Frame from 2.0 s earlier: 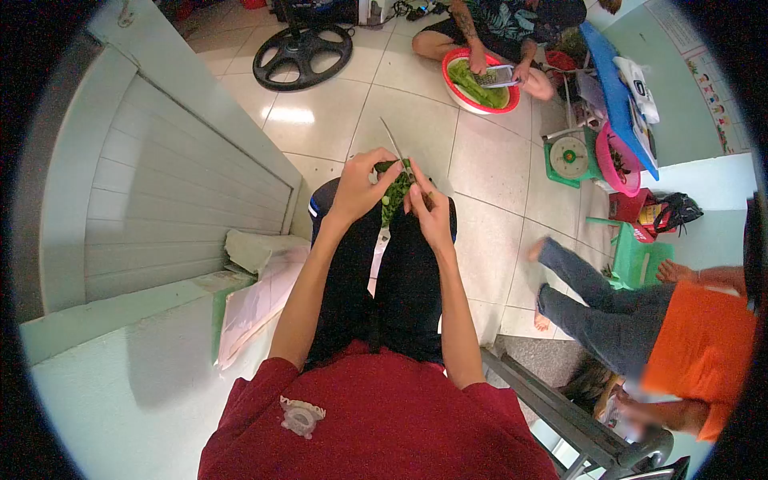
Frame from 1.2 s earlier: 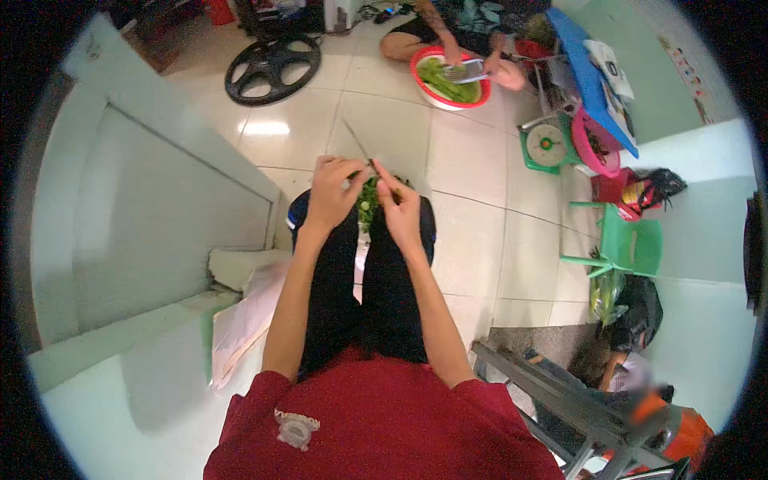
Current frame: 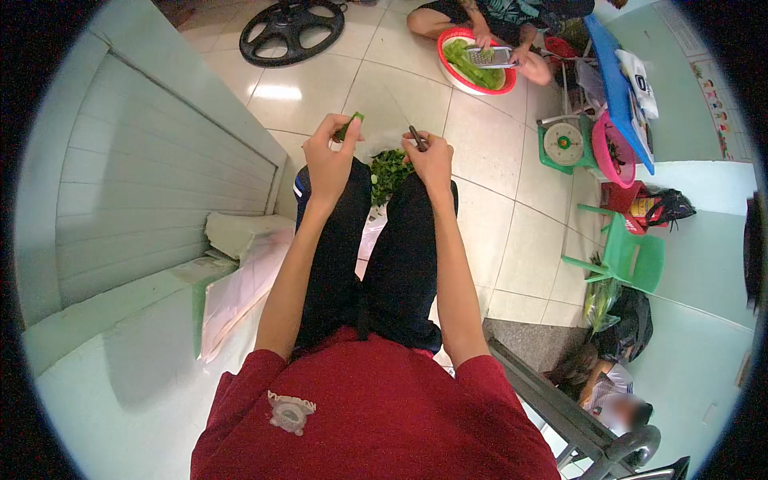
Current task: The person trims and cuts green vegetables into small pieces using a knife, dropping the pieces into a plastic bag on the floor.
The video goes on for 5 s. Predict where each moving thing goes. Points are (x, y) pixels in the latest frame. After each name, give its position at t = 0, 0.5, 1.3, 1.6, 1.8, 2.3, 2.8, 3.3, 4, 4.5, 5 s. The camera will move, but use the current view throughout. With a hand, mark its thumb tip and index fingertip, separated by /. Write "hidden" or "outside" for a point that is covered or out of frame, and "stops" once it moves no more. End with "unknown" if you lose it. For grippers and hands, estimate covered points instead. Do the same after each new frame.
dark-handled kitchen knife: (410, 127) (384, 145) (411, 138) (402, 143) (391, 133) (399, 147) (388, 134) (420, 122) (422, 123) (422, 121) (420, 117)
short green cucumber piece: (348, 127) (357, 124) (384, 137) (382, 137) (378, 140) (378, 141) (376, 142) (395, 155) (372, 137) (368, 137) (364, 139)
left hand: (358, 121)/(356, 127) (362, 123)/(360, 122) (390, 139)/(386, 136) (390, 138)/(385, 137) (389, 139)/(385, 136) (384, 142)/(382, 137) (388, 143)/(381, 140) (403, 154)/(401, 153) (387, 133)/(379, 136) stops
right hand: (404, 139)/(409, 139) (409, 142)/(393, 140) (418, 151)/(402, 150) (408, 158)/(404, 141) (403, 159)/(407, 131) (404, 160)/(397, 136) (402, 161)/(396, 138) (422, 145)/(421, 123) (413, 131)/(418, 135) (406, 135)/(412, 135) (395, 135)/(403, 140)

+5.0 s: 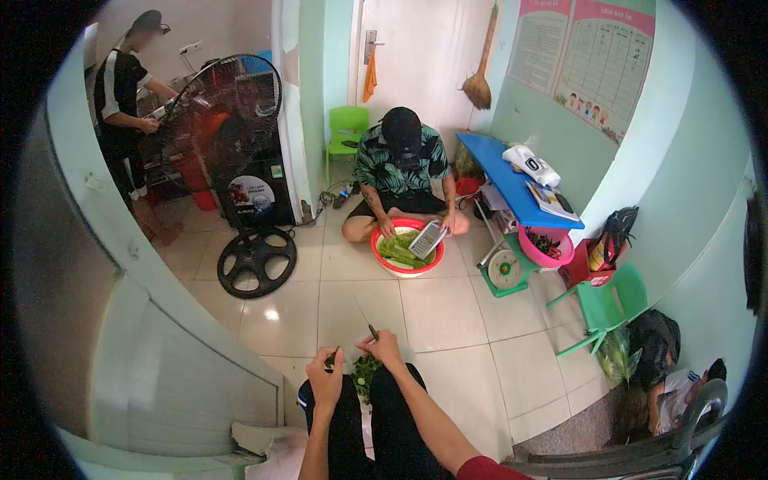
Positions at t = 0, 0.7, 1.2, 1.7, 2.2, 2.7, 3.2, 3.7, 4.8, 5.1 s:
right hand: (356, 345)/(364, 346) (355, 338)/(356, 345) (358, 340)/(360, 347) (357, 342)/(364, 349) (361, 348)/(370, 355) (361, 347)/(365, 355) (363, 346)/(366, 352) (358, 351)/(363, 354) (389, 337)/(374, 351) (383, 336)/(373, 351)

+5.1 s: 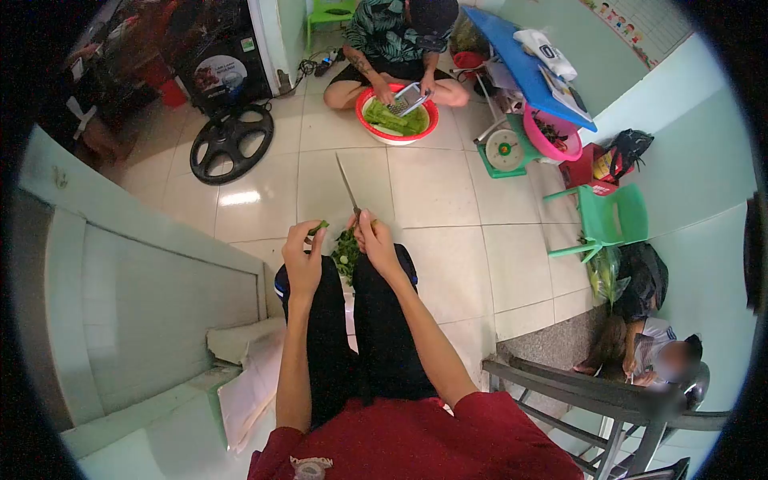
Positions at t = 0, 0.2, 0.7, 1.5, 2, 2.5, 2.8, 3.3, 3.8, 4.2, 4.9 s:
dark-handled kitchen knife: (353, 199) (344, 209) (321, 234) (322, 227) (321, 227) (335, 223) (366, 208) (354, 208) (356, 222) (345, 218) (353, 226)
short green cucumber piece: (316, 229) (317, 231) (313, 237) (313, 234) (314, 244) (317, 229) (337, 213) (333, 212) (339, 213) (330, 217) (334, 222)
left hand: (322, 230)/(319, 223) (324, 232)/(320, 225) (320, 234)/(317, 231) (322, 234)/(316, 228) (323, 235)/(318, 234) (324, 228)/(321, 224) (342, 211)/(339, 205) (339, 211)/(338, 203) (343, 219)/(340, 210) (340, 220)/(338, 217) (341, 226)/(341, 222)
right hand: (363, 211)/(351, 229) (352, 219)/(341, 228) (335, 245)/(328, 225) (336, 241)/(328, 228) (338, 241)/(333, 227) (350, 242)/(345, 220) (377, 228)/(371, 209) (366, 226)/(364, 219) (362, 228)/(366, 212) (358, 236)/(364, 242) (359, 236)/(364, 248)

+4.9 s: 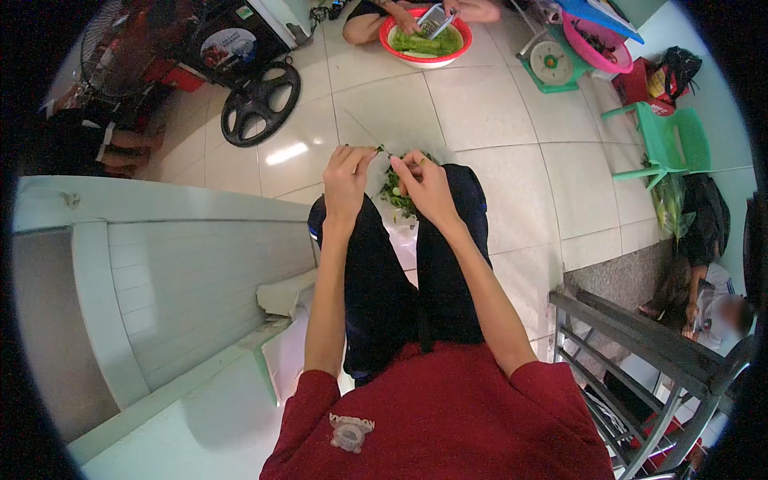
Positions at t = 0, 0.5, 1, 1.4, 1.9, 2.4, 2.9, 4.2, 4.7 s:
dark-handled kitchen knife: (384, 151) (384, 152) (388, 164) (386, 163) (384, 157) (395, 179) (409, 185) (412, 126) (423, 123)
short green cucumber piece: (362, 151) (360, 150) (365, 156) (364, 153) (368, 155) (372, 155) (363, 147) (339, 144) (286, 172)
left hand: (371, 154)/(371, 150) (370, 155)/(370, 152) (369, 153)/(368, 150) (369, 155)/(371, 150) (370, 155)/(371, 149) (374, 155)/(373, 149) (371, 148)/(366, 143) (354, 143)/(349, 137) (295, 169)/(294, 164)
right hand: (393, 161)/(402, 174) (399, 170)/(402, 186) (394, 174)/(397, 188) (391, 175)/(397, 186) (393, 178)/(402, 186) (400, 190)/(402, 202) (412, 198)/(413, 209) (424, 145)/(406, 149) (439, 148)/(424, 151)

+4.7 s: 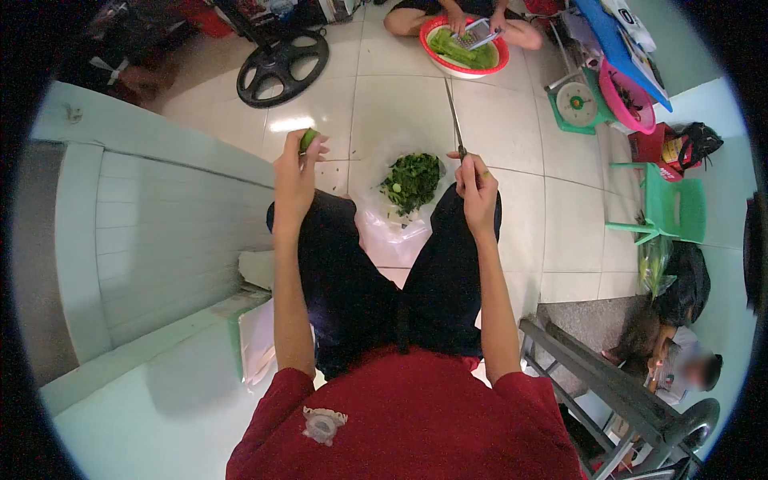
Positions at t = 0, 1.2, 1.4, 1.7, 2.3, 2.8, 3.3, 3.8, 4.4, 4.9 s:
dark-handled kitchen knife: (457, 130) (432, 140) (424, 155) (404, 203) (399, 202) (399, 207) (401, 206) (404, 205) (400, 203) (400, 212)
short green cucumber piece: (307, 140) (322, 167) (356, 171) (372, 197) (383, 207) (381, 205) (380, 203) (381, 205) (379, 202) (372, 199)
left hand: (318, 140)/(317, 134) (333, 174)/(330, 158) (363, 179)/(363, 168) (381, 196)/(380, 194) (392, 209)/(392, 202) (388, 207)/(388, 200) (385, 208)/(386, 203) (390, 205)/(388, 201) (386, 204)/(386, 198) (378, 200)/(380, 196)
right hand: (466, 157)/(450, 157) (447, 166)/(440, 167) (432, 179)/(425, 182) (412, 229)/(410, 223) (408, 216)/(406, 220) (405, 219)/(405, 221) (405, 219)/(404, 225) (407, 218)/(405, 231) (408, 217)/(407, 235) (411, 230)/(410, 247)

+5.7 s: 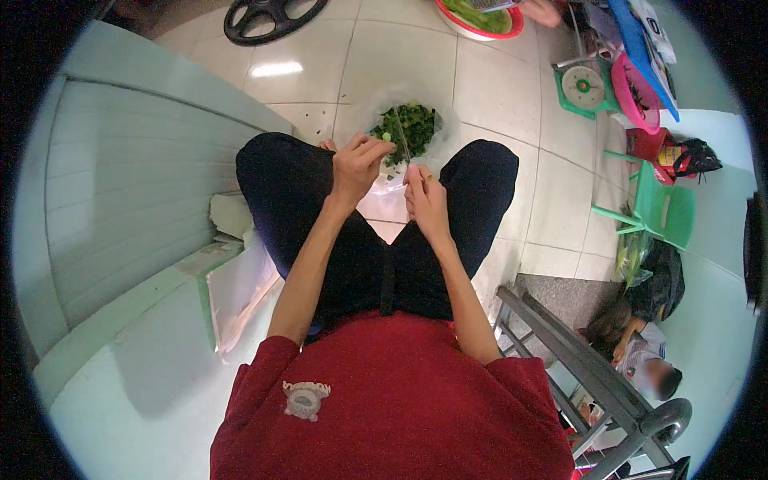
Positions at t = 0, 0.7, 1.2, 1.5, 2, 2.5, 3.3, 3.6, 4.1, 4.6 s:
dark-handled kitchen knife: (406, 149) (402, 153) (404, 161) (405, 176) (416, 177) (420, 164) (399, 145) (393, 151) stops
short green cucumber piece: (380, 148) (379, 147) (382, 148) (383, 148) (359, 135) (361, 138) (379, 148) stops
left hand: (384, 149)/(389, 144) (385, 149)/(390, 145) (387, 151)/(391, 146) (391, 153)/(394, 148) (375, 132)/(369, 127) (370, 132)/(367, 130) (393, 146)/(392, 140) (390, 144)/(390, 138) (391, 148)/(390, 143) (390, 147)/(389, 144)
right hand: (412, 168)/(405, 187) (406, 172)/(401, 188) (406, 182)/(400, 200) (407, 191)/(398, 206) (415, 198)/(404, 207) (421, 181)/(408, 189) (399, 164)/(407, 142) (396, 164)/(404, 137) (402, 160)/(401, 140) (395, 169)/(400, 142)

